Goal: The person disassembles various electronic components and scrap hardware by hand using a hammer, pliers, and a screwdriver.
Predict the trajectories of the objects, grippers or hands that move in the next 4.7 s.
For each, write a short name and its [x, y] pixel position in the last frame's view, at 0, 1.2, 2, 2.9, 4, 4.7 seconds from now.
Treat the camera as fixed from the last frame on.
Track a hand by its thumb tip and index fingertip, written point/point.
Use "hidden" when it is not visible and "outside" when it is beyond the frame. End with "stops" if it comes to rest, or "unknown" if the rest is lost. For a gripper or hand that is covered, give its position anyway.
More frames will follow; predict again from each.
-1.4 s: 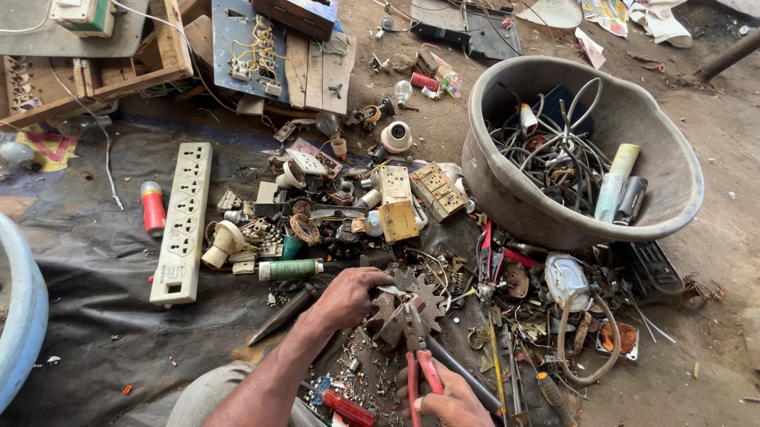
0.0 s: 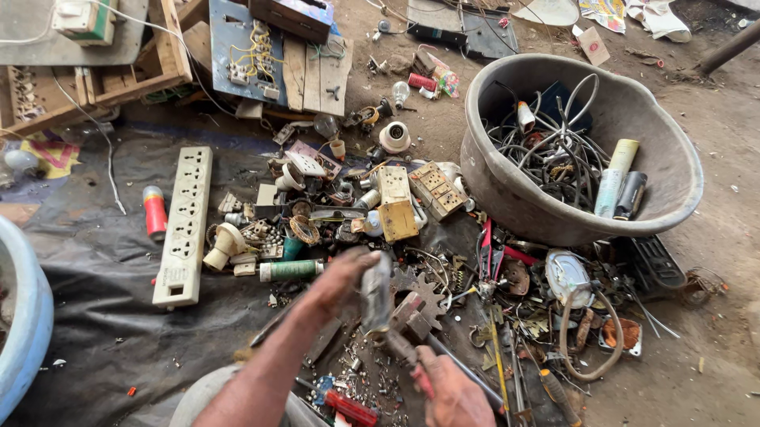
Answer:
red-handled pliers: [413, 365] [380, 398] [385, 373] [373, 399] stops
flattened silver metal scrap piece: [376, 293] [317, 243] [354, 267] [368, 286] [384, 301] [380, 299]
left hand: [376, 258]/[382, 262] [319, 242]/[322, 244] [360, 253]/[352, 233] [354, 275]/[337, 251] [359, 295]/[362, 285] [360, 310]/[357, 316]
right hand: [431, 381]/[421, 347] [371, 404]/[372, 358] [389, 413]/[379, 378] [422, 340]/[420, 357] [427, 345]/[421, 360] [436, 343]/[429, 350]

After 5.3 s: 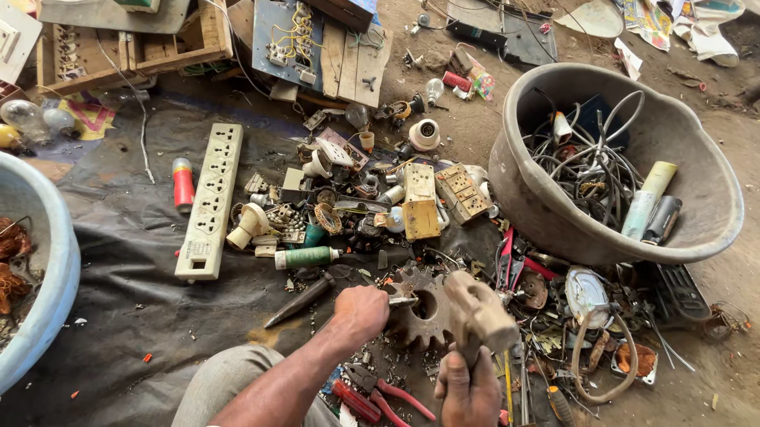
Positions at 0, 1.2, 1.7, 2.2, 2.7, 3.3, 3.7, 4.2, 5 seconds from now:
metal hammer: [469, 340] [475, 339] [462, 343] [449, 331] stops
red-handled screwdriver: [344, 393] [344, 393] [344, 393] [344, 393] [344, 393] [437, 355] [452, 367] [440, 366] [446, 367]
flattened silver metal scrap piece: [398, 300] [398, 301] [396, 288] [395, 286] [399, 264] [402, 268] [408, 275] [408, 283] [411, 277]
left hand: [379, 306]/[373, 314] [381, 306]/[376, 311] [372, 298]/[381, 291] [397, 296]/[408, 289] [377, 273]/[385, 255] [398, 278]/[406, 270] stops
right hand: [450, 351]/[447, 349] [461, 350]/[454, 347] [454, 351]/[448, 366] [434, 356]/[453, 341] [392, 397]/[404, 382] [436, 362]/[434, 336] [443, 376]/[448, 345] [440, 369]/[432, 348] [454, 360]/[434, 343]

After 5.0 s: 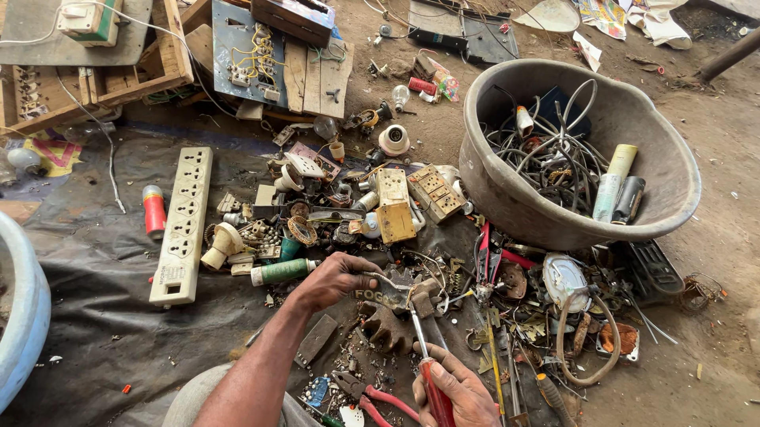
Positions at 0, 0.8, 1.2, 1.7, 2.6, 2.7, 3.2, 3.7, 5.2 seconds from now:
red-handled screwdriver: [429, 370] [432, 371] [427, 390] [429, 385] [430, 384] [431, 387] [419, 381] [415, 375] [428, 366]
flattened silver metal scrap piece: [388, 283] [384, 290] [377, 318] [381, 318] [386, 319] [385, 321] [384, 317] [385, 312] [387, 294]
left hand: [378, 287]/[383, 275] [372, 287]/[380, 280] [367, 307]/[378, 294] [368, 303]/[381, 295] [375, 301]/[388, 295] [367, 304]/[386, 300] [373, 300]/[384, 294] [359, 293]/[382, 286] [380, 298]/[380, 288]
right hand: [437, 362]/[418, 347] [444, 364]/[417, 355] [434, 382]/[411, 379] [442, 379]/[415, 371] [438, 376]/[415, 374] [442, 379]/[416, 378] [415, 386]/[411, 368] [415, 381]/[410, 367] [419, 377]/[424, 351]

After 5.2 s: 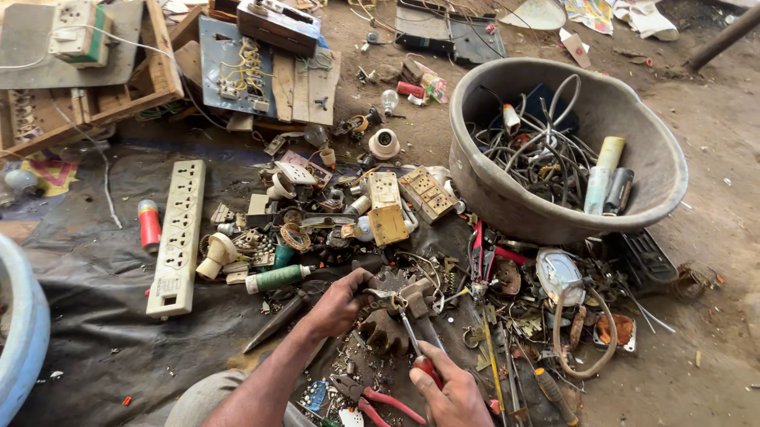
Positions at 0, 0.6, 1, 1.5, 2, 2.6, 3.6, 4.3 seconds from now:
red-handled screwdriver: [423, 363] [426, 364] [423, 358] [413, 345] [438, 362] [400, 349] [444, 366] [394, 341]
flattened silver metal scrap piece: [381, 294] [384, 313] [392, 299] [387, 286] [392, 317] [388, 291] [401, 324] [382, 286]
left hand: [375, 299]/[374, 289] [375, 311]/[376, 303] [378, 300]/[385, 296] [387, 299]/[395, 298] [389, 321]/[385, 318] [391, 304]/[393, 296] [383, 326]/[397, 317] [384, 294]/[387, 298]
right hand: [416, 374]/[420, 349] [420, 375]/[412, 359] [414, 361]/[421, 336] [403, 352]/[407, 331] [433, 372]/[424, 361] [391, 351]/[404, 329] [440, 376]/[435, 365] [386, 340]/[395, 324]

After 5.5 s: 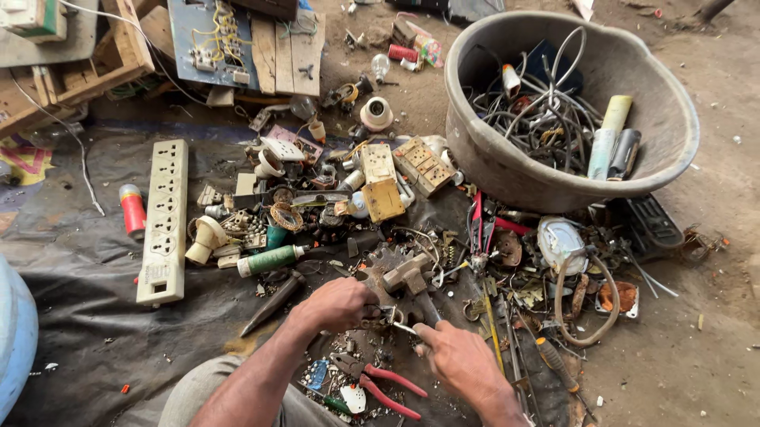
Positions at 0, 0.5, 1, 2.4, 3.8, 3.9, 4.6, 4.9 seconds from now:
red-handled pliers: [370, 377] [370, 377] [363, 383] [396, 330] [408, 326] [389, 331] [389, 352] [395, 343]
red-handled screwdriver: [422, 336] [373, 373] [339, 390] stops
flattened silver metal scrap piece: [382, 314] [358, 243] [362, 259] [368, 255] [354, 242] [345, 269] [349, 264] [356, 273]
left hand: [361, 312]/[369, 311] [352, 257]/[362, 243] [370, 260]/[377, 251] [357, 256]/[370, 238] [348, 237]/[345, 217] [357, 245]/[336, 235] [353, 245]/[365, 236] [357, 249]/[371, 236]
right hand: [416, 347]/[416, 328] [381, 378]/[379, 375] [372, 385]/[403, 390] [399, 372]/[370, 345] [416, 345]/[423, 345] [404, 353]/[409, 348] [399, 393]/[387, 366] [387, 370]/[389, 344]

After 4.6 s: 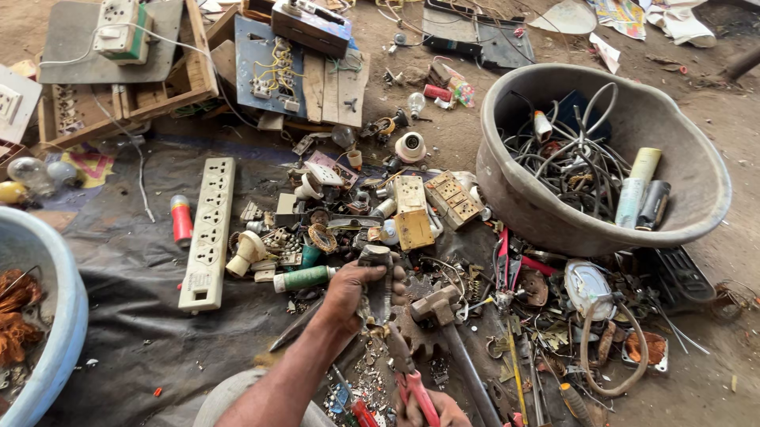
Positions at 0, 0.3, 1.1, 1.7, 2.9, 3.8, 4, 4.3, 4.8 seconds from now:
red-handled pliers: [408, 376] [415, 367] [440, 368] [405, 381] [410, 369] [417, 360] [417, 362] [409, 376] [413, 397]
flattened silver metal scrap piece: [378, 285] [383, 294] [410, 304] [377, 299] [371, 293] [382, 297] [379, 299] [381, 304] [385, 314]
left hand: [382, 266]/[394, 258] [386, 270]/[400, 259] [405, 279]/[429, 287] [376, 260]/[375, 247] [371, 253]/[370, 248] [364, 260]/[359, 255] [367, 262]/[363, 260] [380, 267]/[380, 263] [390, 266]/[392, 263]
right hand: [414, 419]/[403, 391] [402, 395]/[405, 368] [404, 383]/[409, 359] [395, 395]/[398, 376] [401, 390]/[398, 384] [419, 405]/[415, 364] [422, 399]/[417, 373] [402, 419]/[391, 399] [387, 408]/[385, 391]

